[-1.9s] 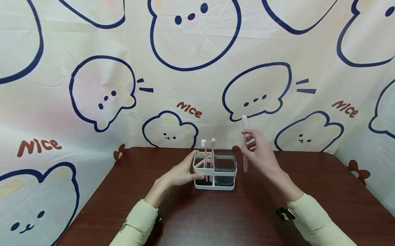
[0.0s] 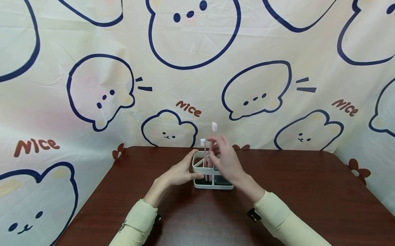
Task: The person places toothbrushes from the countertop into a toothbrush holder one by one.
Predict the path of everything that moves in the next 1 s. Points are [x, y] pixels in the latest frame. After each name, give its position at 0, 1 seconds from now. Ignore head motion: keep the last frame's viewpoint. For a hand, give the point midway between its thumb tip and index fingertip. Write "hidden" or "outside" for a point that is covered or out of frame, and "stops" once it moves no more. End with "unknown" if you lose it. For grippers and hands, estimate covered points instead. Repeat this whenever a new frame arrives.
pink toothbrush: [212, 149] [211, 163]
right hand: [204, 147] [205, 161]

